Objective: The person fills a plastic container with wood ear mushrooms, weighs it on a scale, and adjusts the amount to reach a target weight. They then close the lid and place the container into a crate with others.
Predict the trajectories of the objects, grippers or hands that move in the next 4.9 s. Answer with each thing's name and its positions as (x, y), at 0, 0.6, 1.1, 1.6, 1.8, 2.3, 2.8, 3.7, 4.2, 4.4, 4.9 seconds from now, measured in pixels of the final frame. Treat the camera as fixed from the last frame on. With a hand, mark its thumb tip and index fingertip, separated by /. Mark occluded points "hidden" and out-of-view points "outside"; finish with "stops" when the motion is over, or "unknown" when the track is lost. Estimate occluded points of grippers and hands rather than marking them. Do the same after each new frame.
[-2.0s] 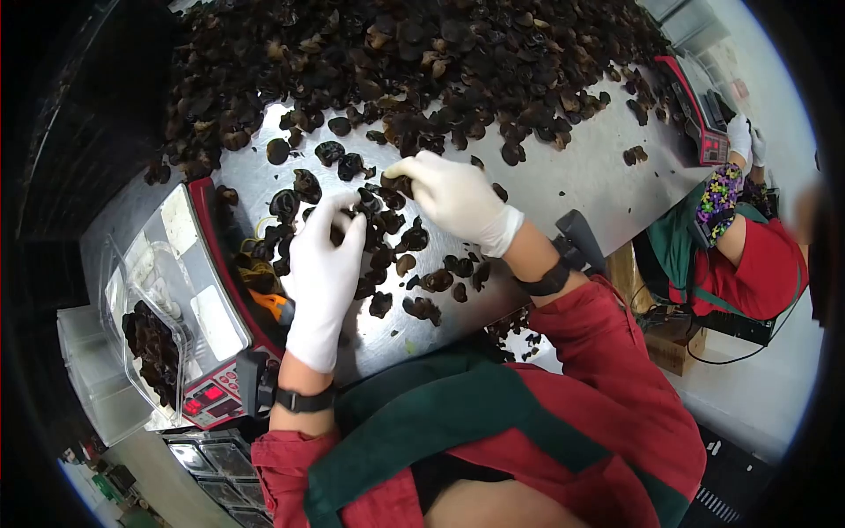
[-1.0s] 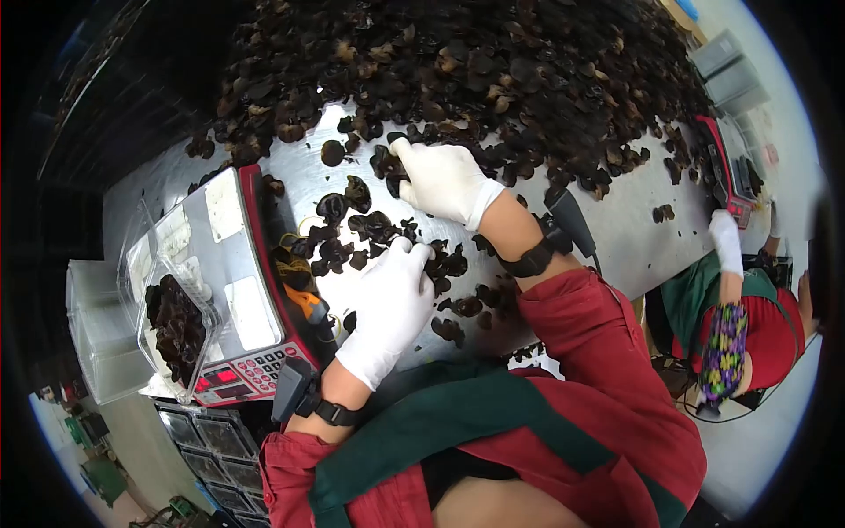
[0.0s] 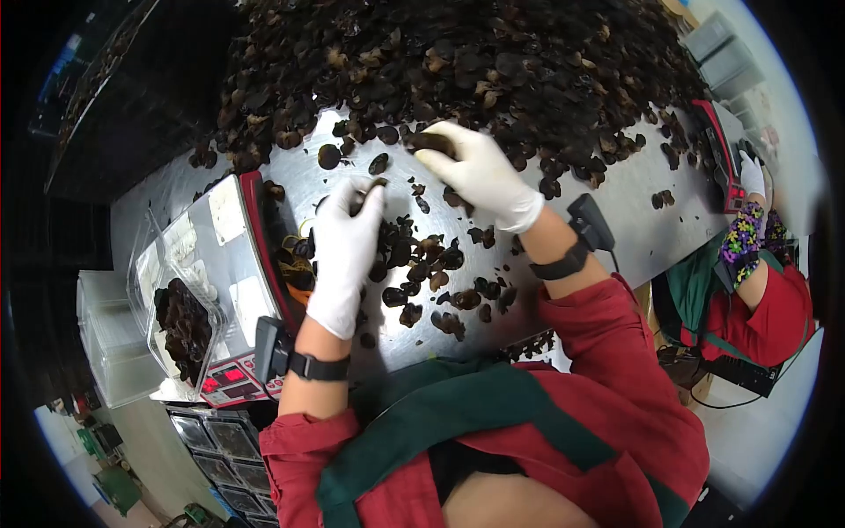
handful of wood ear mushrooms: (432, 144) (557, 184) (499, 209) (179, 287) hidden hidden hidden hidden hidden hidden hidden
handful of wood ear mushrooms: (362, 199) hidden hidden (145, 360) (153, 348) hidden hidden hidden hidden hidden hidden
handful of wood ear mushrooms: hidden hidden hidden hidden hidden hidden (383, 224) (317, 236) (355, 223) (377, 220) (394, 216)
left hand: (388, 196)/(381, 193) (333, 194)/(332, 176) (359, 194)/(363, 190) (153, 344)/(148, 348) (162, 348)/(143, 327) (179, 348)/(151, 322) (163, 354)/(133, 337) (151, 364)/(123, 350) (298, 260)/(293, 249) (310, 238)/(306, 237) (318, 233)/(323, 223)
right hand: (419, 156)/(417, 145) (545, 188)/(537, 186) (483, 215)/(479, 214) (168, 316)/(173, 289) (152, 341)/(146, 320) (325, 186)/(311, 174) (381, 232)/(374, 221) (322, 243)/(312, 226) (333, 205)/(331, 222) (356, 199)/(352, 219) (377, 200)/(363, 205)

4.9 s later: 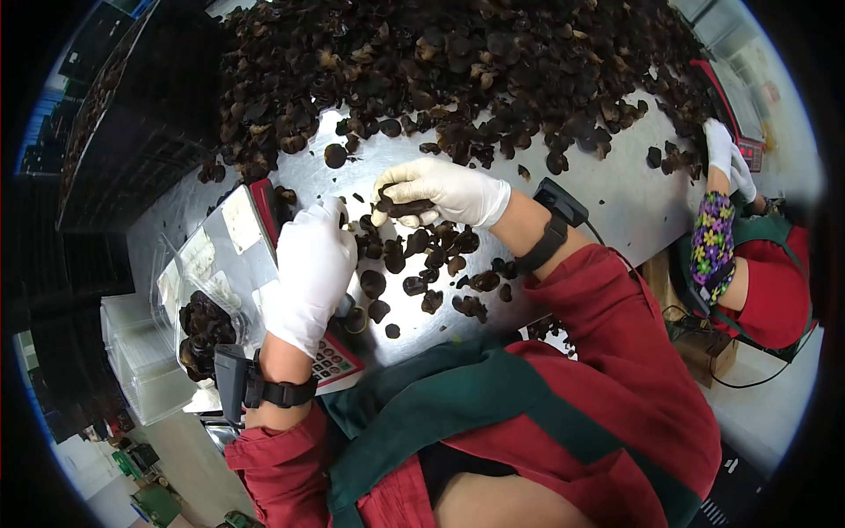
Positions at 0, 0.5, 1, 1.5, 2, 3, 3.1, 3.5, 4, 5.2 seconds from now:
handful of wood ear mushrooms: (404, 206) (472, 215) (565, 212) (539, 224) (406, 266) (177, 338) hidden hidden hidden hidden
handful of wood ear mushrooms: (345, 222) (369, 222) (357, 172) (349, 132) (262, 271) hidden hidden hidden hidden hidden
single wood ear mushroom piece: hidden hidden hidden hidden hidden hidden hidden hidden (183, 367) (222, 415)
left hand: (331, 231)/(336, 221) (367, 230)/(371, 216) (342, 165)/(336, 161) (350, 139)/(341, 127) (275, 282)/(277, 254) (182, 399)/(138, 377) (162, 399)/(130, 381) (141, 351)/(124, 331) (187, 369)/(174, 357) (229, 414)/(216, 419)
right hand: (386, 193)/(373, 199) (457, 199)/(441, 210) (557, 213)/(549, 204) (519, 210)/(508, 214) (375, 285)/(368, 278) (172, 351)/(160, 326) (152, 328)/(153, 315) (228, 283)/(230, 275) (231, 330)/(217, 319) (229, 418)/(219, 414)

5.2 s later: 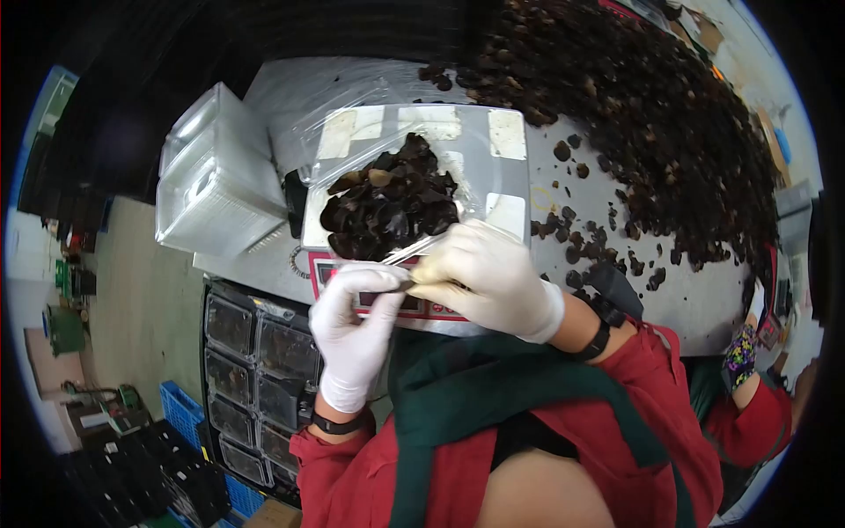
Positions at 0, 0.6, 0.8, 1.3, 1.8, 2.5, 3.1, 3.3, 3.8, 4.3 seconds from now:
clear plastic clamshell container of mushrooms: (391, 201) (391, 201) (391, 201) (391, 201) (391, 201) (379, 191) (405, 271) (347, 326) (295, 488) (284, 486)
single wood ear mushroom piece: (407, 282) (462, 321) (460, 318) (401, 250) hidden hidden hidden hidden hidden hidden
left hand: (400, 289)/(389, 283) (457, 329)/(447, 323) (454, 322)/(438, 324) (390, 263)/(384, 262) (304, 148)/(280, 133) (345, 263)/(311, 223) (368, 346)/(342, 306) (337, 393)/(310, 359) (286, 512)/(281, 508) (278, 492)/(262, 494)
right hand: (419, 291)/(427, 278) (466, 329)/(483, 319) (465, 331)/(475, 310) (481, 301)/(488, 269) (492, 273)/(491, 252) (469, 196)/(452, 169) (489, 280)/(479, 241) (423, 327)/(403, 291) (392, 403)/(364, 386) (357, 421)/(339, 414)

